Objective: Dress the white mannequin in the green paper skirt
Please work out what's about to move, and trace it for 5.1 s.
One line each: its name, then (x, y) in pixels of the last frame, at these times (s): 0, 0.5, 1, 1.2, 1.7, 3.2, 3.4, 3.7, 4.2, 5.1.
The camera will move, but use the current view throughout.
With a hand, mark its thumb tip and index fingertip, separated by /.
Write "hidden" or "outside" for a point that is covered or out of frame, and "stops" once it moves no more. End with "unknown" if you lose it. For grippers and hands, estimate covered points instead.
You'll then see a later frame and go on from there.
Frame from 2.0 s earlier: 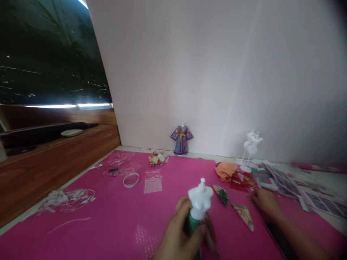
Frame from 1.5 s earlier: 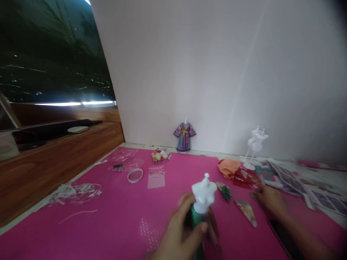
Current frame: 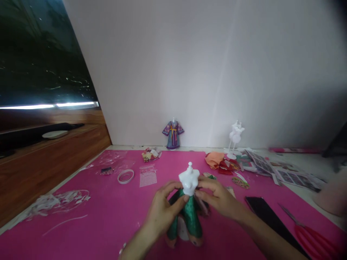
left hand: (188, 194)/(189, 191) (189, 194)/(186, 190) (188, 196)/(183, 190) (186, 197)/(183, 190) (187, 197)/(184, 183) (188, 196)/(188, 193) (188, 197)/(187, 192) (188, 196)/(185, 186) (185, 195)/(185, 183) (186, 195)/(184, 182)
right hand: (195, 192)/(187, 190) (193, 195)/(189, 188) (194, 191)/(187, 189) (194, 191)/(188, 188) (199, 186)/(191, 182) unknown

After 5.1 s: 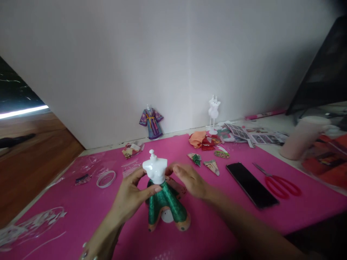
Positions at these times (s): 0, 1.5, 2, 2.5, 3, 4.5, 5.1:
white mannequin with green paper skirt: (160, 185) (159, 185) (160, 146) (160, 142) stops
small green patterned paper bodice piece: (196, 160) (196, 160) (196, 160) (196, 160) (196, 158) (168, 189) (171, 190)
left hand: (162, 185)/(159, 172) (164, 182)/(162, 169) (164, 145)/(162, 137) (165, 140)/(162, 133) (162, 142)/(158, 133) (166, 186)/(167, 193) (168, 188)/(168, 194)

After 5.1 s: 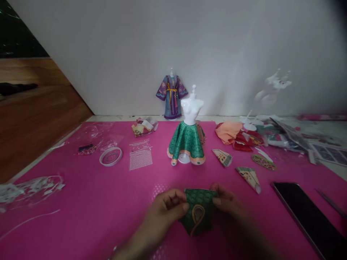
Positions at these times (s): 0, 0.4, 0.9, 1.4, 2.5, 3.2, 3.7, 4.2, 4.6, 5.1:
small green patterned paper bodice piece: (198, 210) (194, 212) (196, 216) (195, 216) (194, 225) (197, 231) (198, 231) (196, 228) (199, 230) (194, 223)
left hand: (192, 205)/(188, 207) (193, 207)/(189, 210) (201, 224)/(198, 213) (201, 229)/(200, 215) (194, 216)/(190, 220) (193, 223)/(194, 231) (195, 223)/(194, 229) (194, 223)/(194, 230) (196, 220)/(195, 230) (194, 219)/(197, 230)
right hand: (213, 199)/(213, 199) (215, 203)/(211, 191) (203, 211)/(207, 197) (200, 214)/(202, 201) (205, 215)/(204, 216) (203, 217)/(202, 223) (202, 215)/(204, 222) (204, 216)/(204, 223) (202, 216)/(206, 223) (206, 215)/(203, 220)

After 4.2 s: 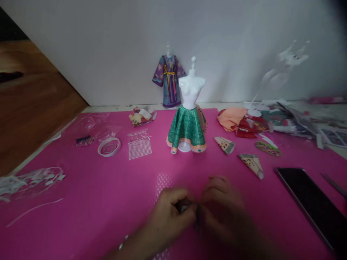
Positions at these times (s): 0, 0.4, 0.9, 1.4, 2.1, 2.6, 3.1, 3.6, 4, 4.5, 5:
small green patterned paper bodice piece: (196, 214) (199, 216) (194, 209) (193, 203) (199, 203) (187, 198) (187, 196) (187, 194) stops
left hand: (194, 209)/(194, 216) (196, 206)/(195, 216) (194, 205)/(198, 216) (195, 204)/(198, 211) (196, 201)/(193, 206) (180, 176)/(178, 185) (177, 175)/(177, 186) (174, 182)/(176, 185) (174, 186)/(176, 189) (176, 183)/(176, 185) (178, 175)/(176, 168)
right hand: (204, 202)/(204, 209) (202, 203)/(206, 209) (206, 201)/(203, 207) (205, 201)/(202, 205) (206, 189)/(208, 198) (217, 180)/(212, 182) (217, 182)/(215, 192) (217, 192)/(216, 195) (216, 194)/(215, 199) (215, 190)/(212, 197) (208, 179)/(204, 184)

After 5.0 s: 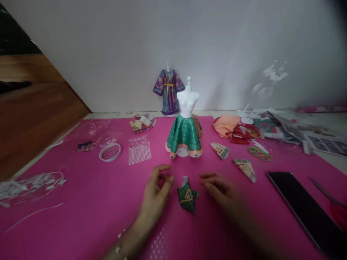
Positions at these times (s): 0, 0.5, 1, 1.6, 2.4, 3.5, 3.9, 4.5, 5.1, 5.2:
small green patterned paper bodice piece: (187, 196) (186, 186) (186, 195) (187, 196) (186, 202) outside outside outside outside outside
left hand: (176, 178)/(174, 172) (198, 199)/(194, 203) (193, 193)/(191, 201) (177, 177)/(173, 192) (155, 190)/(159, 191) outside/(184, 237) outside/(188, 245) outside/(191, 247) outside/(189, 246) outside/(189, 247)
right hand: (203, 182)/(200, 187) (196, 194)/(193, 197) (197, 199)/(189, 198) (205, 182)/(200, 178) (201, 195)/(199, 195) outside/(203, 244) outside outside outside outside

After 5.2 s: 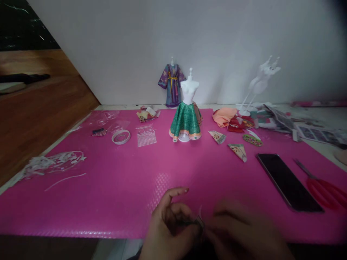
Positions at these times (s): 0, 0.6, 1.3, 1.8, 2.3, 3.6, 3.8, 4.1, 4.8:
small green patterned paper bodice piece: (195, 226) (197, 228) (197, 231) (198, 233) (199, 236) (196, 228) (197, 228) (197, 224) (197, 223)
left hand: (198, 229)/(186, 193) (196, 234)/(189, 194) (194, 237)/(189, 194) (196, 239)/(191, 196) (198, 246)/(197, 195) (200, 235)/(196, 196) (199, 234)/(196, 196) (195, 231)/(196, 193) (195, 229)/(193, 191)
right hand: (209, 228)/(202, 232) (210, 227)/(217, 242) (219, 224)/(217, 241) (217, 223)/(219, 245) (222, 224)/(222, 244) (217, 224)/(217, 237) (218, 223)/(220, 239) (219, 223)/(220, 238) (219, 224)/(212, 236)

